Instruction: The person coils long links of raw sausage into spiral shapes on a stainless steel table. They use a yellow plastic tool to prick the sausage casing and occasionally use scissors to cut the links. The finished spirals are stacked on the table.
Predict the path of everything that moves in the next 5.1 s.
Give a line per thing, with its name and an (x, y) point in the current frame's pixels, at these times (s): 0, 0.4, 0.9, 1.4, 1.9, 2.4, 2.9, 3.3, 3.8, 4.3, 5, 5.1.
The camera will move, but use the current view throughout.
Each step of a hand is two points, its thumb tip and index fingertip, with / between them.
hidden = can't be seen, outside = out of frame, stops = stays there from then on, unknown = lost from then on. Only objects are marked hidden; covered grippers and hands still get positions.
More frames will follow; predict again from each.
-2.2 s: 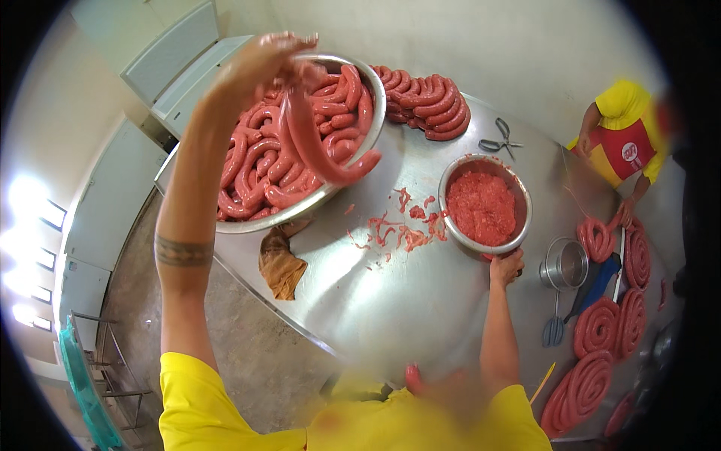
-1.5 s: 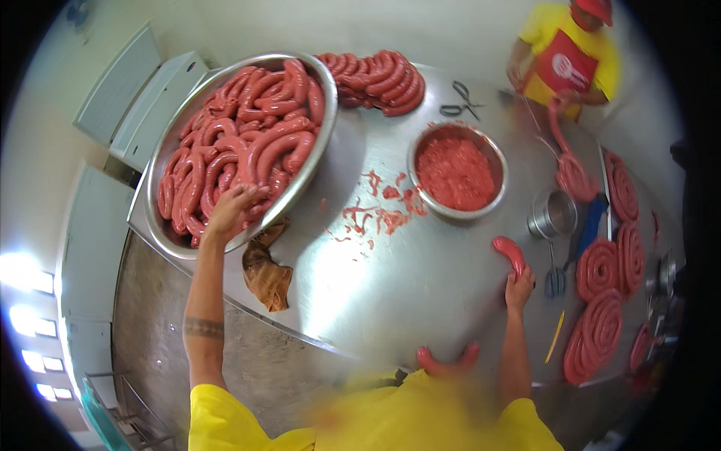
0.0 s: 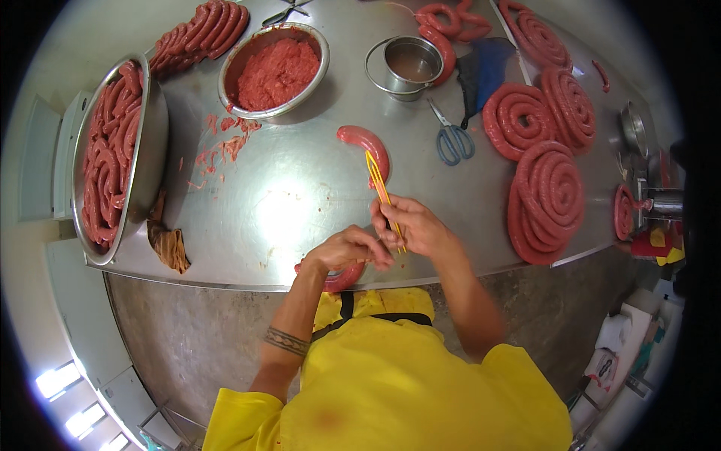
short curved sausage: (341, 281) (347, 275) (343, 278) (342, 276) (343, 276) (355, 265) (346, 268) (352, 243) (334, 254) (304, 240) (275, 278) (274, 272)
short curved sausage: (371, 144) (371, 144) (371, 144) (371, 144) (371, 144) (365, 139) (367, 145) (358, 151) (305, 170) (251, 255) (252, 274) (246, 247)
yellow plastic needle tool: (384, 200) (365, 222) (344, 210) (456, 146) (421, 186) (378, 162) (467, 179) (504, 164) (414, 282) (379, 171) (243, 239) (261, 223)
left hand: (366, 247)/(381, 240) (351, 234)/(349, 226) (341, 233)/(339, 228) (345, 223)/(347, 224) (341, 199)/(346, 188) (373, 188)/(368, 182) (354, 193)/(353, 194) (341, 193)/(345, 202) (319, 205)/(324, 208) (269, 221)/(276, 226) (248, 260)/(247, 253) (250, 255)/(252, 254)
right hand: (385, 212)/(377, 217) (359, 237)/(367, 235) (341, 226)/(343, 222) (457, 135)/(448, 142) (411, 176)/(407, 182) (371, 169)/(385, 151) (477, 166)/(467, 165) (522, 149)/(511, 145) (412, 268)/(413, 260) (371, 188)/(373, 181) (250, 245)/(247, 236) (254, 234)/(251, 226)

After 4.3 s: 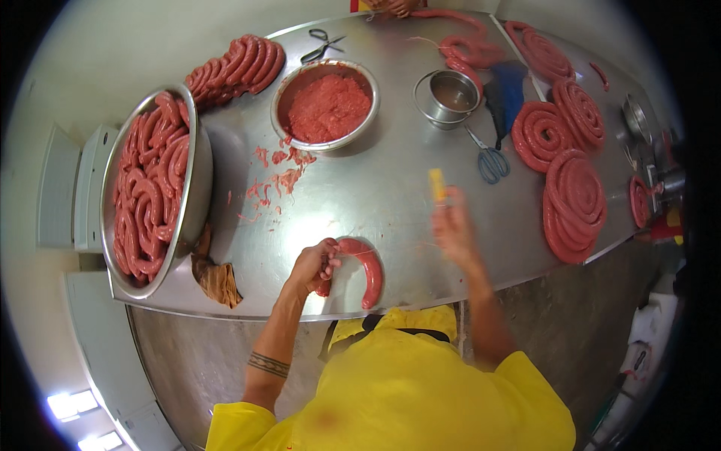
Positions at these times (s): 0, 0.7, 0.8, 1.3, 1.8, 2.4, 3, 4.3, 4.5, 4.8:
short curved sausage: (371, 265) (344, 304) (342, 299) (348, 280) (352, 296) (330, 285) (385, 261) (400, 296) (402, 291) (405, 276)
short curved sausage: (323, 282) (327, 299) (320, 273) (336, 254) (333, 269) (345, 257) (398, 225) (429, 250) (416, 238) (392, 237)
yellow plastic needle tool: (439, 194) (313, 267) (333, 250) (496, 179) (353, 253) (467, 166) (468, 289) (501, 193) (500, 303) (411, 234)
left hand: (333, 249)/(341, 254) (316, 288)/(314, 282) (317, 284)/(318, 283) (335, 259)/(341, 265) (334, 276)/(333, 270) (368, 259)/(370, 266) (371, 243)/(346, 244) (388, 252)/(396, 255) (378, 252)/(384, 253) (376, 255)/(376, 251)
right hand: (435, 210)/(435, 203) (321, 272)/(316, 264) (328, 261)/(322, 254) (504, 167)/(493, 174) (355, 258)/(356, 250) (493, 137)/(483, 151) (466, 297)/(465, 291) (498, 212)/(493, 219) (494, 300)/(490, 301) (408, 240)/(405, 231)

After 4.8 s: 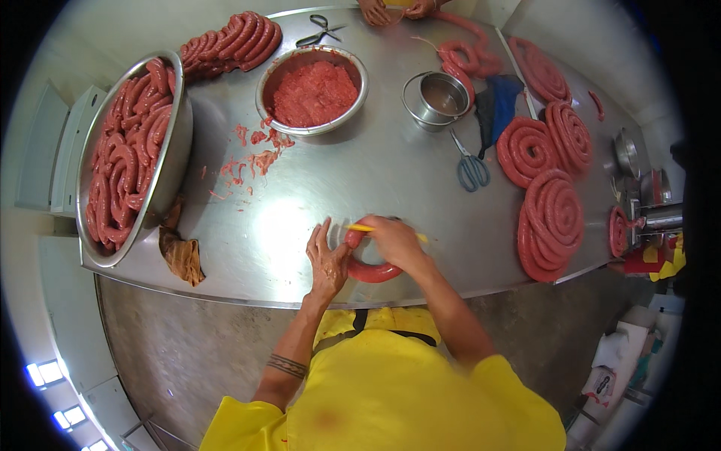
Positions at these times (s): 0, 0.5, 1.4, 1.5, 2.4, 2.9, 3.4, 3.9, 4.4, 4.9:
short curved sausage: (370, 273) (347, 293) (325, 283) (327, 289) (333, 287) (321, 298) (324, 288) (316, 301) (314, 300) (221, 262)
short curved sausage: (360, 231) (363, 233) (332, 252) (324, 239) (289, 250) (336, 240) (310, 241) (319, 249) (338, 261) (228, 229)
yellow plastic needle tool: (381, 231) (544, 153) (324, 225) (343, 224) (297, 263) (415, 193) (343, 235) (341, 206) (458, 207) (488, 232)
left hand: (343, 248)/(343, 244) (331, 250)/(335, 257) (298, 252)/(300, 254) (302, 250)/(306, 254) (303, 264)/(301, 260) (302, 261)/(307, 266) (292, 267)/(292, 262) (296, 264)/(302, 269) (308, 276)/(308, 271) (217, 230)/(225, 242)
right hand: (377, 237)/(375, 227) (535, 139)/(524, 142) (310, 244)/(306, 236) (320, 236)/(314, 228) (295, 261)/(291, 253) (397, 191)/(398, 183) (331, 244)/(329, 238) (314, 222)/(317, 230) (518, 156)/(515, 164) (484, 220)/(481, 227)

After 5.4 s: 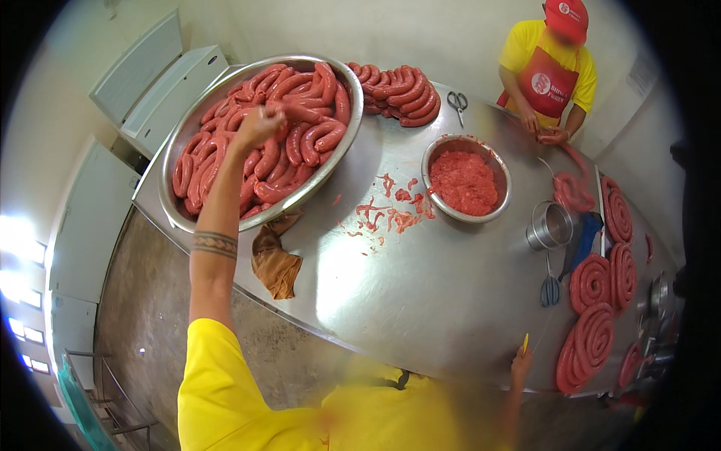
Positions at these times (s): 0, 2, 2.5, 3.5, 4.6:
yellow plastic needle tool: (524, 347) (535, 387) (510, 328) (520, 276) (520, 276)
brown cloth: (275, 262) (418, 335) (354, 292) hidden hidden
left hand: (282, 114)/(281, 123) (459, 367)/(462, 352) (353, 318)/(360, 297) (514, 209)/(511, 207) (595, 320)/(600, 307)
right hand: (522, 347)/(521, 352) (535, 378)/(537, 380) (509, 341)/(510, 329) (537, 361)/(537, 357) (600, 357)/(599, 351)

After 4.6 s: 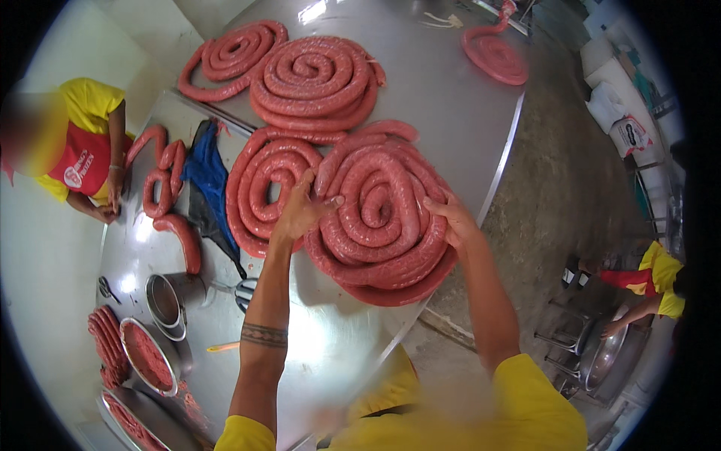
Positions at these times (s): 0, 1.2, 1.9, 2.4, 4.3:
long coiled sausage: (377, 209) (376, 211) (288, 376) (278, 377) (291, 388)
long coiled sausage: (392, 276) (392, 276) (392, 276) (392, 276) (325, 287)
left hand: (340, 196)/(329, 165) (377, 194)/(356, 168) (286, 391)/(268, 348) (270, 396)/(256, 361) (263, 397)/(248, 387)
right hand: (422, 199)/(419, 172) (407, 203)/(403, 175) (304, 391)/(285, 334) (295, 379)/(276, 337) (295, 340)/(278, 328)

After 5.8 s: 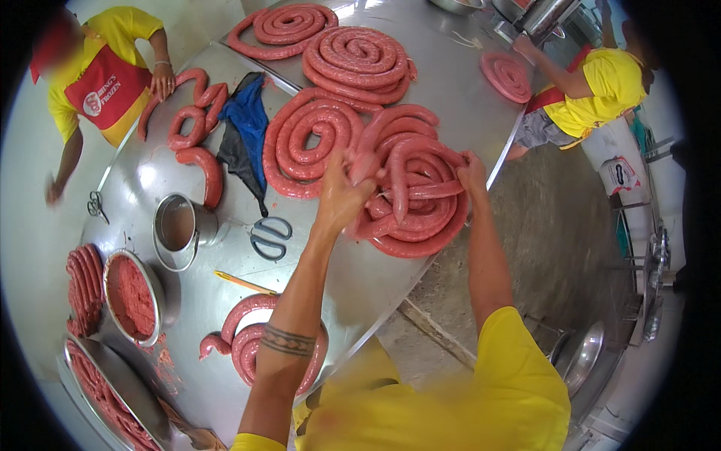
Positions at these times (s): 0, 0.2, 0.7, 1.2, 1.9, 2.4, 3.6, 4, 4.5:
long coiled sausage: (268, 350) (268, 350) (268, 350) (268, 350) (268, 350) (273, 350) (274, 347) (258, 333) (242, 322)
long coiled sausage: (410, 184) (417, 181) (410, 179) (412, 176) (408, 176) (406, 178) (392, 201) stops
left hand: (371, 182)/(361, 158) (412, 140)/(409, 115) (425, 224)/(413, 205) (383, 137)/(387, 133) (396, 214)/(403, 182) (240, 294)/(238, 284) (268, 384)/(262, 376) (246, 365)/(245, 362) (240, 363)/(224, 358)
right hand: (457, 168)/(459, 153) (461, 178)/(466, 163) (452, 185)/(460, 177) (425, 190)/(433, 180) (437, 195)/(446, 178) (403, 199)/(410, 168) (264, 356)/(256, 342) (253, 355)/(239, 330) (273, 363)/(245, 344)

